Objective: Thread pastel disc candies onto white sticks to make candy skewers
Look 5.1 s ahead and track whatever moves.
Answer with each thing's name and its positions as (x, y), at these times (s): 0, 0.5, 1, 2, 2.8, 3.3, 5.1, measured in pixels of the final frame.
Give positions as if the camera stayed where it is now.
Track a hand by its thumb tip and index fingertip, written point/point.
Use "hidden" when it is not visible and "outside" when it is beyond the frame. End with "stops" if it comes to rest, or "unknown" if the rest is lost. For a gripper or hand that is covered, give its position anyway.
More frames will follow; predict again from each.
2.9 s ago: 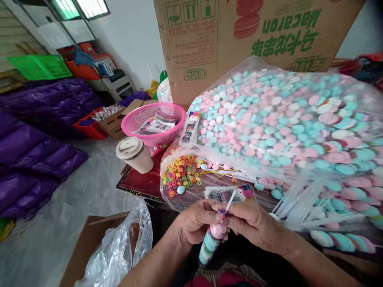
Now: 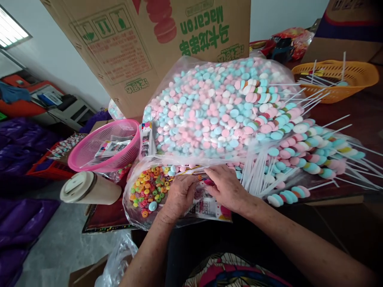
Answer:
pastel candy skewer: (288, 196) (288, 196) (288, 196) (287, 195) (270, 206) (257, 202) (221, 202)
clear printed candy wrapper: (200, 190) (217, 204) (239, 213) (226, 200) (218, 210) (216, 206) hidden
left hand: (198, 184)/(203, 184) (217, 202)/(216, 207) (241, 210)/(235, 218) (219, 205)/(224, 206) (212, 208)/(213, 214) (208, 200)/(205, 215) unknown
right hand: (208, 184)/(204, 178) (231, 199)/(233, 203) (261, 197)/(278, 215) (329, 191)/(313, 192) (329, 203)/(300, 201) (312, 200)/(289, 199) (254, 204)/(244, 210)

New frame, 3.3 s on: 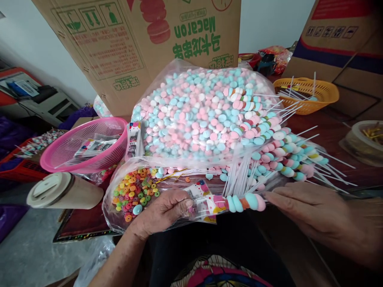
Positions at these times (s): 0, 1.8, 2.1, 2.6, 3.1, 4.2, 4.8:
pastel candy skewer: (238, 203) (206, 204) (205, 206) (208, 202) (204, 202) (208, 198) (208, 203)
clear printed candy wrapper: (200, 207) hidden (196, 206) (175, 201) (186, 208) (193, 201) (193, 204)
right hand: (284, 200)/(265, 200) (235, 205)/(226, 211) (237, 204)/(225, 207) (235, 201)/(231, 208) (239, 198)/(227, 197) (241, 198)/(229, 197) (234, 201)/(225, 206)

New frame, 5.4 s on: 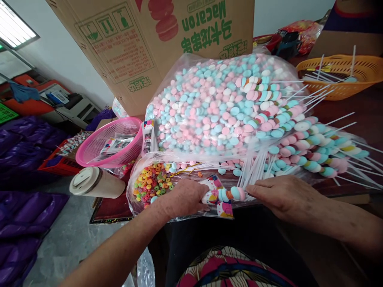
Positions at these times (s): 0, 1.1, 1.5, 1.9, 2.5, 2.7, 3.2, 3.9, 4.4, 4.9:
left hand: (208, 209)/(207, 200) (219, 204)/(217, 194) (221, 198)/(212, 185) (221, 205)/(217, 191) (218, 224)/(219, 215) (211, 200)/(211, 194) (222, 203)/(213, 192) (232, 218)/(231, 188) (220, 207)/(208, 195) (225, 218)/(220, 192)
right hand: (262, 193)/(251, 197) (262, 197)/(252, 201) (263, 195)/(254, 200) (265, 206)/(247, 203) (261, 196)/(246, 194) (260, 195)/(252, 202) (265, 204)/(248, 200) (259, 201)/(246, 197) (271, 199)/(257, 197) (270, 203)/(256, 199)

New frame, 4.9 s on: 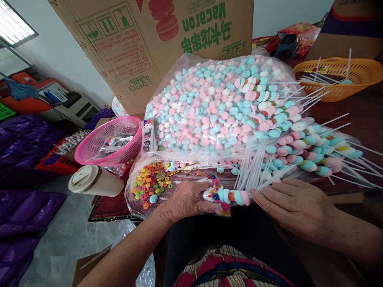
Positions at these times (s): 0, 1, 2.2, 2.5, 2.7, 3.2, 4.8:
pastel candy skewer: (227, 195) (228, 202) (222, 200) (222, 203) (221, 201) (222, 204) (222, 195)
clear printed candy wrapper: (209, 194) (209, 201) (206, 201) (209, 203) (204, 199) (205, 200) (204, 190)
left hand: (222, 215)/(218, 191) (219, 217)/(212, 207) (208, 227)/(210, 215) (216, 222)/(213, 210) (215, 214)/(209, 203) (218, 216)/(205, 200) (213, 188)/(206, 188)
right hand: (266, 200)/(253, 196) (268, 207)/(251, 202) (258, 197)/(245, 196) (258, 203)/(243, 201) (262, 207)/(244, 202) (261, 207)/(245, 205) (254, 201)/(240, 198)

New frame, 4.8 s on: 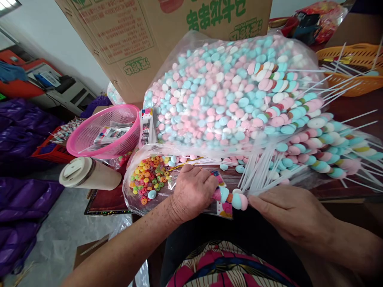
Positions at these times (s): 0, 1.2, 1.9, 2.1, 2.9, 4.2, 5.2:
pastel candy skewer: (226, 196) (226, 208) (225, 205) (222, 205) (220, 194) (238, 174) (218, 139)
clear printed candy wrapper: (206, 190) (221, 208) (206, 203) (207, 204) (210, 192) hidden (208, 133)
left hand: (216, 187)/(209, 188) (238, 233)/(224, 217) (213, 224)/(202, 209) (215, 229)/(208, 212) (209, 207)/(208, 189) unknown
right hand: (264, 205)/(247, 202) (256, 213)/(241, 207) (267, 206)/(250, 205) (260, 202)/(246, 201) unknown

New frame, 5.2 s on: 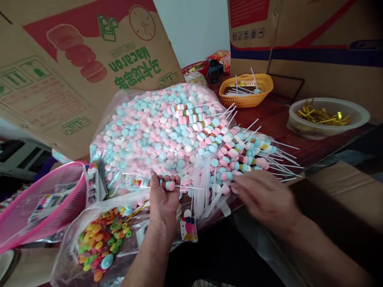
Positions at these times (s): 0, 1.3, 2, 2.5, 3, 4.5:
pastel candy skewer: (154, 183) (108, 237) (121, 215) (127, 258) outside outside
clear printed candy wrapper: (142, 181) (110, 239) (121, 215) (133, 255) outside outside
left hand: (155, 166)/(162, 179) (97, 229)/(114, 224) (133, 232)/(148, 226) (134, 257)/(136, 245) (121, 277)/outside (114, 270)/(119, 274)
right hand: (234, 189)/(227, 185) (129, 251)/(149, 259) (148, 236)/(153, 238) (143, 251)/(157, 259) (128, 277)/(139, 285) (129, 225)/(137, 226)

